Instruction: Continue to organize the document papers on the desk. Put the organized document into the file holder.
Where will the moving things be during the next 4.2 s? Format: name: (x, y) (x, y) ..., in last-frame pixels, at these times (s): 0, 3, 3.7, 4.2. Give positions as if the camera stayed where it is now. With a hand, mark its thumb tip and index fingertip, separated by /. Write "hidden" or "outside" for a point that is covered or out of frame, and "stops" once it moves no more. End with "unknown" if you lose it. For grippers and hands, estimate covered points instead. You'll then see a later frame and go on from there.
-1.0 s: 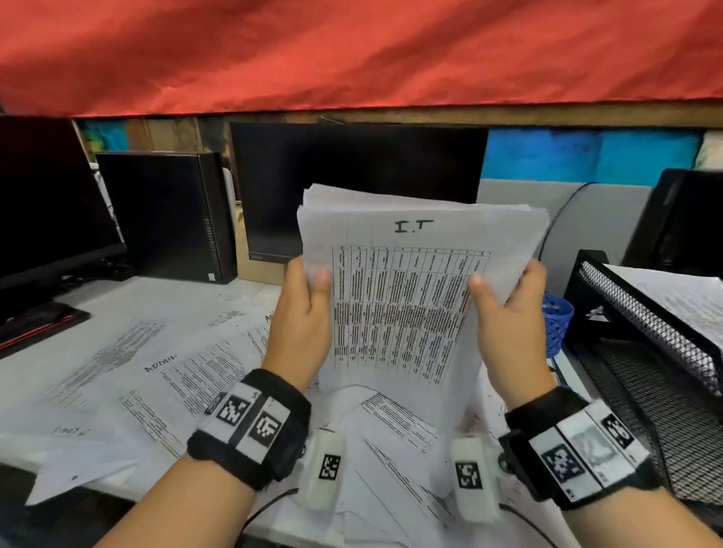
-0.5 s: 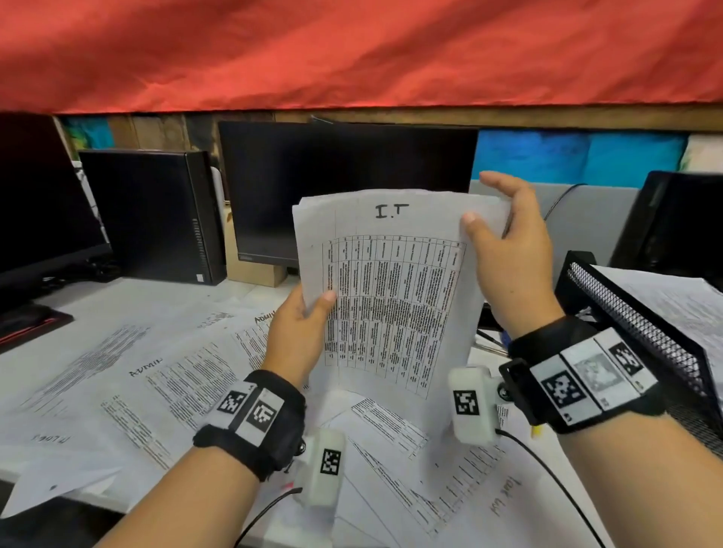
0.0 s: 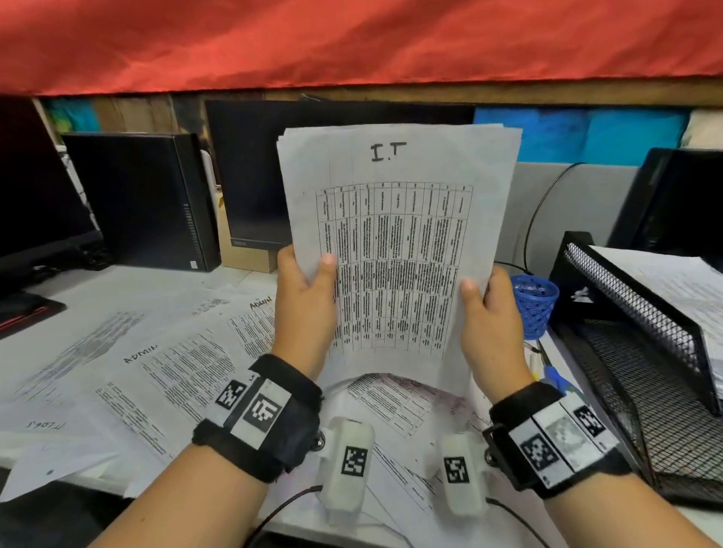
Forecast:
paper stack labeled I.T: (395, 260) hidden hidden (645, 367)

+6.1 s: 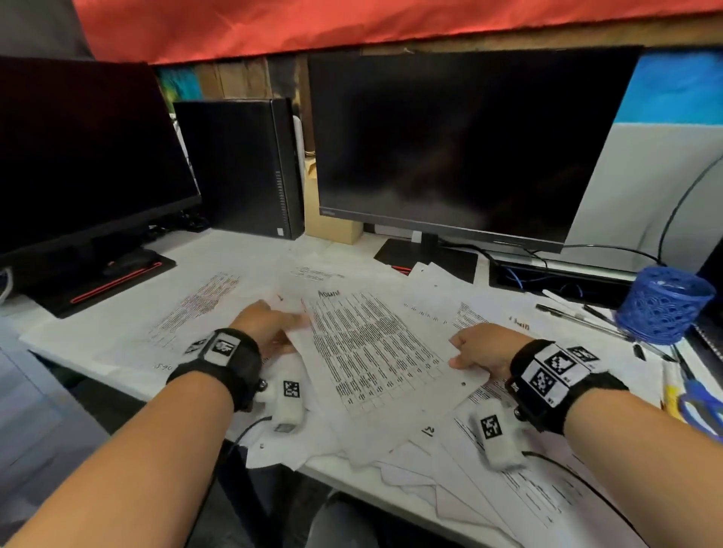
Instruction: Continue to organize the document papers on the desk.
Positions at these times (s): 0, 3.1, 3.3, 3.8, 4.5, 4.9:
paper stack labeled ADMIN: (367, 350) (473, 358) (473, 351) (457, 327) (493, 223) (513, 238)
left hand: (305, 310)/(298, 316) (313, 337)/(287, 332) (325, 350)/(303, 343) (305, 287)/(295, 278) (415, 185)/(392, 158) (442, 192)/(418, 178)
right hand: (451, 361)/(454, 351) (500, 371)/(514, 367) (499, 373)/(516, 372) (513, 344)/(496, 320) (555, 224)/(567, 192) (603, 205)/(608, 192)

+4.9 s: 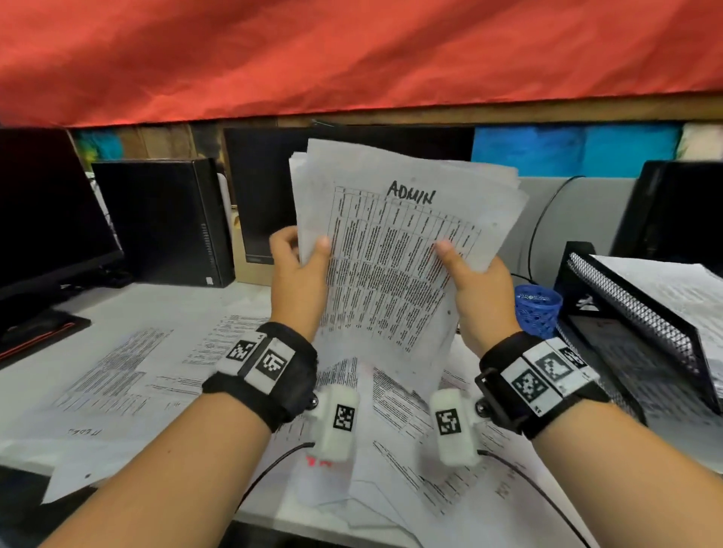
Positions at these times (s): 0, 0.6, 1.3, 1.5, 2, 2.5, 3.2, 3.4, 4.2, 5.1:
paper stack labeled ADMIN: (390, 271) (387, 293) (329, 297) (325, 309) (333, 317) (364, 294) (375, 265) (368, 259) (401, 232) (417, 205)
left hand: (324, 239)/(307, 229) (307, 275)/(315, 274) (283, 288)/(279, 275) (278, 288)/(276, 274) (285, 295)/(292, 283) (330, 249)/(339, 250) (349, 218)/(352, 212) (329, 216)/(330, 208) (337, 220)/(341, 198) (345, 194)/(347, 174)
right hand: (439, 242)/(443, 233) (455, 264)/(463, 260) (487, 370)/(501, 375) (454, 388)/(479, 384) (449, 410)/(466, 392) (478, 260)/(473, 253) (503, 154)/(499, 162) (512, 218)/(502, 217) (466, 214)/(466, 196) (489, 178)/(490, 166)

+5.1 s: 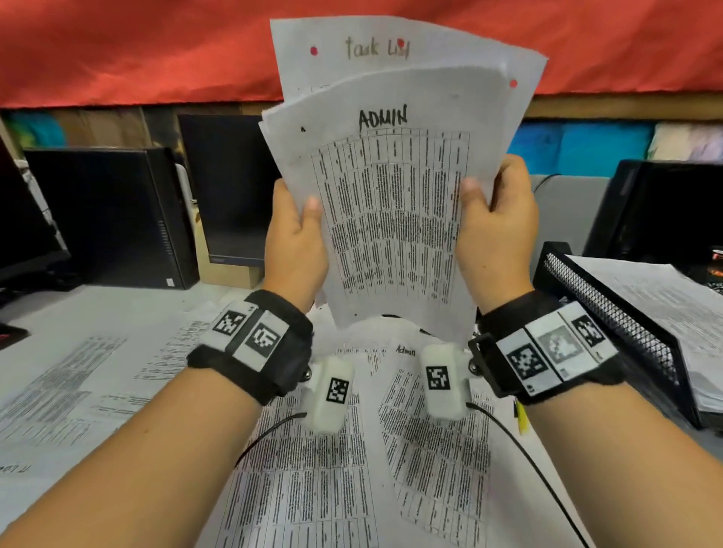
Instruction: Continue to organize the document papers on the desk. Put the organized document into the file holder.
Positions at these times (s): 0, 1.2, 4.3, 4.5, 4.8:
paper stack labeled ADMIN: (392, 209) (399, 282) hidden hidden (615, 369)
left hand: (311, 195)/(313, 173) (332, 253)/(337, 235) unknown
right hand: (470, 179)/(472, 167) (474, 262)/(468, 263) unknown

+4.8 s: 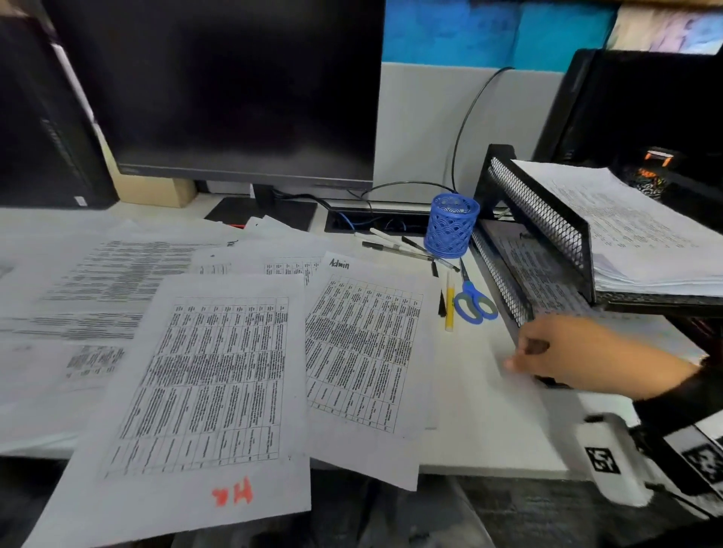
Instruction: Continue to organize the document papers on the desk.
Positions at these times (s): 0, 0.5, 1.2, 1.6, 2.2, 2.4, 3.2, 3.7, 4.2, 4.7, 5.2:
paper stack with red HR label: (209, 379) (209, 379) (193, 330) (250, 341) (228, 331) (214, 329) (216, 337) (215, 336) (197, 243) (257, 174) (283, 207)

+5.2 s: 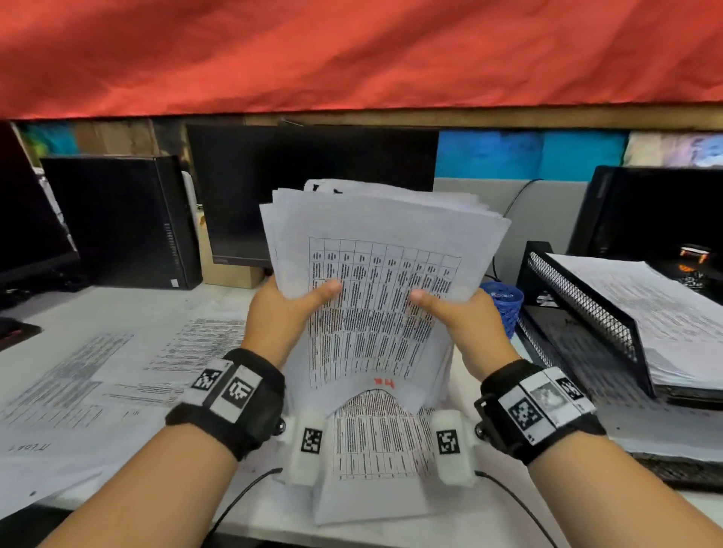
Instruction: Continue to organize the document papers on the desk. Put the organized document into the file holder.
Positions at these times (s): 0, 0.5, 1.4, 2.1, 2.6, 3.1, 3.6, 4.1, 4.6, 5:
paper stack with red HR label: (373, 305) (378, 306) (400, 301) (439, 364) hidden hidden hidden hidden hidden hidden
left hand: (338, 279)/(319, 262) (323, 295)/(320, 276) (344, 319)/(343, 304) (364, 362)/(372, 367) unknown
right hand: (411, 292)/(422, 269) (441, 252)/(452, 240) (462, 333)/(450, 314) (526, 393)/(505, 379) unknown

